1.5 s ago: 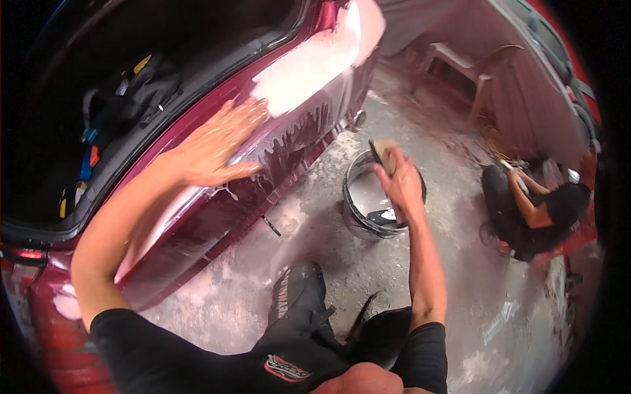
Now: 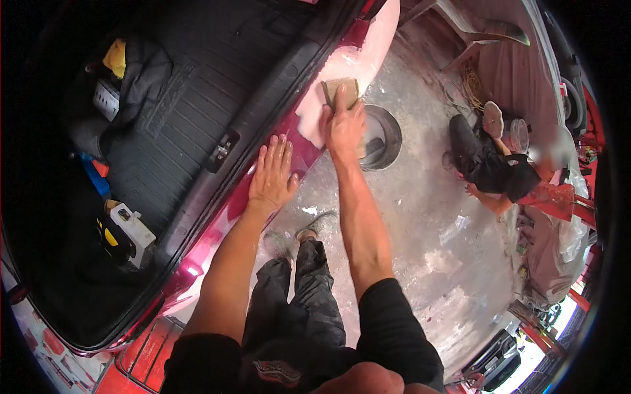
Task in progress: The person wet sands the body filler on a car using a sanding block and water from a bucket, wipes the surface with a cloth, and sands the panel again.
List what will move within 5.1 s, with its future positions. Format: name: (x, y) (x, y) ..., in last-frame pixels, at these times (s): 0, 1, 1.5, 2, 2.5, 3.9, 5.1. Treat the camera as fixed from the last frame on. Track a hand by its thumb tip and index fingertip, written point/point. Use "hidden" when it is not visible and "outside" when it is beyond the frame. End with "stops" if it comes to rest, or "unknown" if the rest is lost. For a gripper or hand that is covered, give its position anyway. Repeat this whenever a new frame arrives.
tan sandpaper-wrapped sanding block: (344, 110) (337, 117) (334, 129) (338, 118) (328, 128) (329, 157) (332, 156)
left hand: (294, 174)/(286, 141) (276, 182)/(282, 151) (283, 183)/(288, 154) (276, 185)/(282, 152) (283, 188)/(284, 152) stops
right hand: (325, 108)/(342, 86) (313, 103)/(334, 84) (314, 113)/(332, 95) (314, 108)/(334, 86) (308, 128)/(324, 105) (309, 147)/(321, 124) (315, 156)/(327, 133)

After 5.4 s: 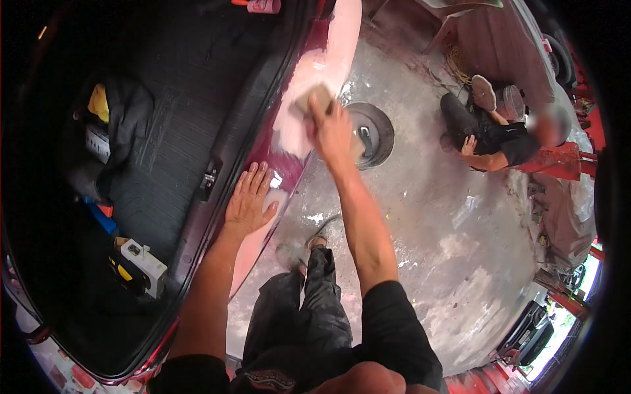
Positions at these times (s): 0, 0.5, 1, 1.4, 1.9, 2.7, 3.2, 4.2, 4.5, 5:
tan sandpaper-wrapped sanding block: (327, 118) (329, 128) (304, 165) (296, 163) (304, 138) (319, 114) (319, 114) (309, 170) (313, 147) (306, 165)
right hand: (309, 122)/(312, 96) (308, 134)/(305, 109) (286, 162)/(289, 135) (279, 153)/(288, 126) (284, 128)/(296, 104) (296, 102)/(315, 80) (293, 102)/(316, 79) (291, 157)/(303, 134) (294, 137)/(309, 116) (288, 156)/(303, 135)

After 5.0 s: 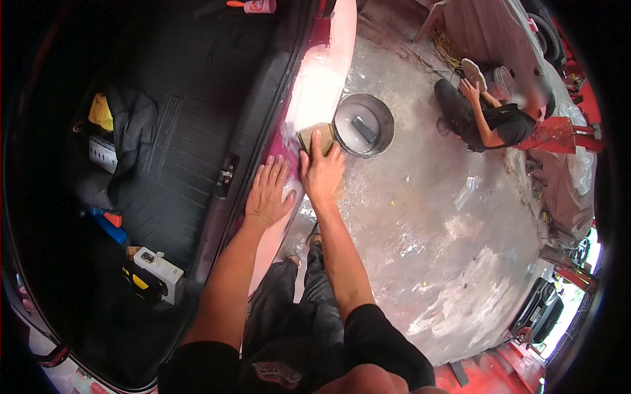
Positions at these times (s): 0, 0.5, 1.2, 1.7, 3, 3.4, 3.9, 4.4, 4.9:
tan sandpaper-wrapped sanding block: (321, 156) (327, 143) (326, 147) (329, 147) (325, 122) (324, 119) (321, 111) (317, 130) (323, 112)
right hand: (304, 149)/(316, 127) (310, 137)/(322, 114) (308, 141)/(319, 117) (314, 138)/(324, 115) (303, 115)/(314, 92) (303, 109)/(314, 88) (303, 98)/(317, 78) (295, 116)/(311, 95) (302, 97)/(317, 80)

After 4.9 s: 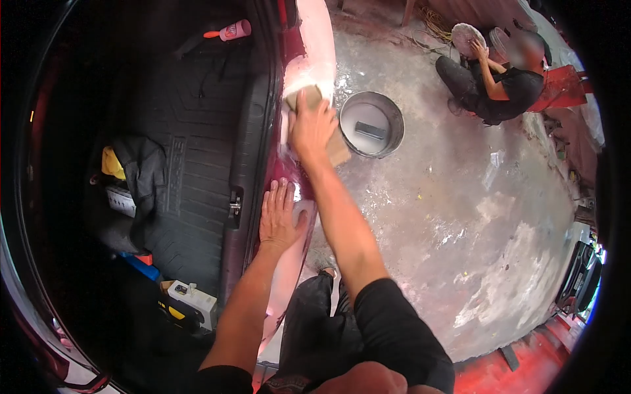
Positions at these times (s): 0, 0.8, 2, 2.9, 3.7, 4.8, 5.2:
tan sandpaper-wrapped sanding block: (317, 125) (318, 117) (342, 121) (339, 122) (345, 115) (332, 177) (378, 217)
left hand: (303, 213)/(290, 184) (302, 216)/(289, 186) (301, 214)/(289, 183) (300, 215)/(289, 185) (302, 213)/(289, 184) (302, 214)/(289, 182) (327, 190)/(312, 156)
right hand: (292, 115)/(302, 93) (294, 112)/(303, 90) (317, 113)/(325, 88) (313, 121)/(321, 96) (322, 117)/(326, 92) (311, 178)/(316, 152) (373, 205)/(381, 190)

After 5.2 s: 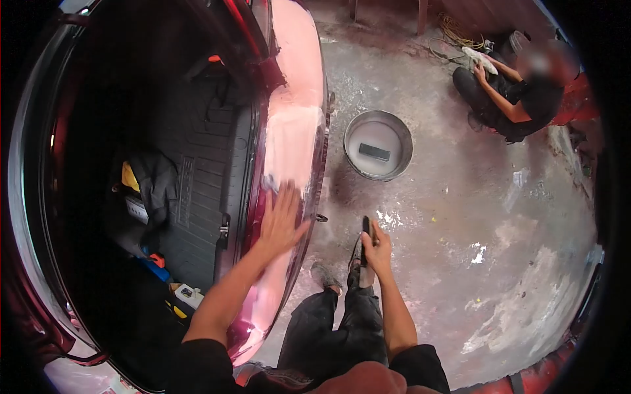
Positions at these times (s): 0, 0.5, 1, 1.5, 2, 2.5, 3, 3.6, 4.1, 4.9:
tan sandpaper-wrapped sanding block: (367, 248) (365, 267) (343, 262) (307, 214) (295, 180) (289, 158) (290, 177) (288, 203) (294, 155) (289, 163)
left hand: (309, 221)/(295, 188) (322, 159)/(300, 129) (307, 231)/(290, 199) (288, 265)/(275, 238) stops
right hand: (362, 235)/(374, 220) (362, 255)/(373, 242) (336, 251)/(350, 233) (289, 210)/(288, 188) (274, 171)/(277, 146) (269, 152)/(276, 130) (270, 168)/(276, 145) (271, 195)/(271, 171) (272, 143)/(279, 121) (268, 154)/(272, 130)

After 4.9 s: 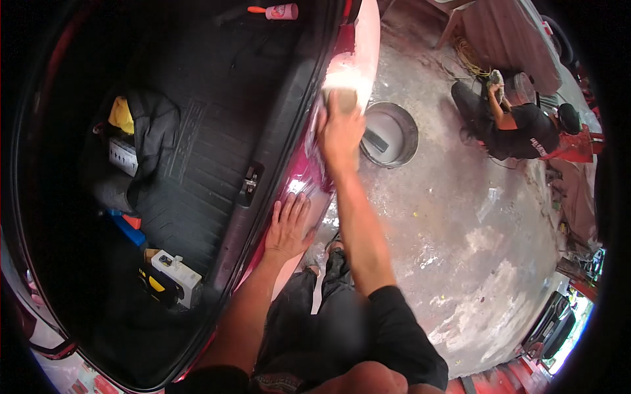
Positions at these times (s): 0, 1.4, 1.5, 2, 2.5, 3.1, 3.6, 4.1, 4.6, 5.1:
tan sandpaper-wrapped sanding block: (342, 124) (334, 167) (347, 127) (344, 114) (334, 154) (348, 152) (364, 125) (368, 115) (341, 139) (329, 165)
right hand: (322, 111)/(334, 88) (316, 159)/(324, 135) (331, 113)/(339, 90) (325, 98)/(337, 76) (313, 144)/(324, 119) (328, 140)/(336, 117) (344, 115)/(354, 93) (351, 108)/(361, 89) (323, 124)/(331, 103) (314, 150)/(326, 126)

